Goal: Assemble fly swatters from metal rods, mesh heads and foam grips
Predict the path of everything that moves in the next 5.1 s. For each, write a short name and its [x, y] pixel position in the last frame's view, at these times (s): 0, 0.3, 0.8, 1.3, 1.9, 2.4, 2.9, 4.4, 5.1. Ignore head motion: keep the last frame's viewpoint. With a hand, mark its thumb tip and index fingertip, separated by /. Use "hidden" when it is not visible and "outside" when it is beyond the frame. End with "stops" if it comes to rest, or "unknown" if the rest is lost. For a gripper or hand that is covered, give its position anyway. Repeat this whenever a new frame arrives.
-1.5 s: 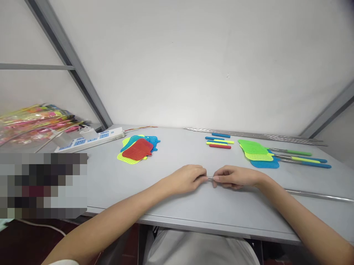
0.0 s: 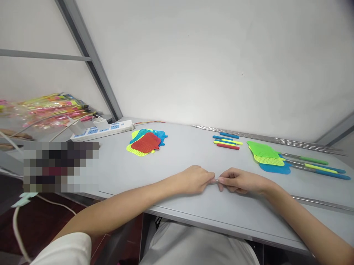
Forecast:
left hand: [214, 182]/[207, 185] [214, 183]/[208, 185] [216, 183]/[209, 186] [218, 184]/[210, 187] [216, 184]/[209, 186] [216, 182]/[208, 185] [211, 170]/[202, 176] [212, 178]/[202, 180] [212, 177]/[202, 180]
right hand: [221, 180]/[223, 192] [220, 180]/[223, 192] [219, 179]/[222, 192] [221, 180]/[223, 192] [221, 180]/[221, 191] [222, 180]/[222, 191] [224, 175]/[228, 187] [224, 179]/[230, 190] [222, 179]/[226, 190]

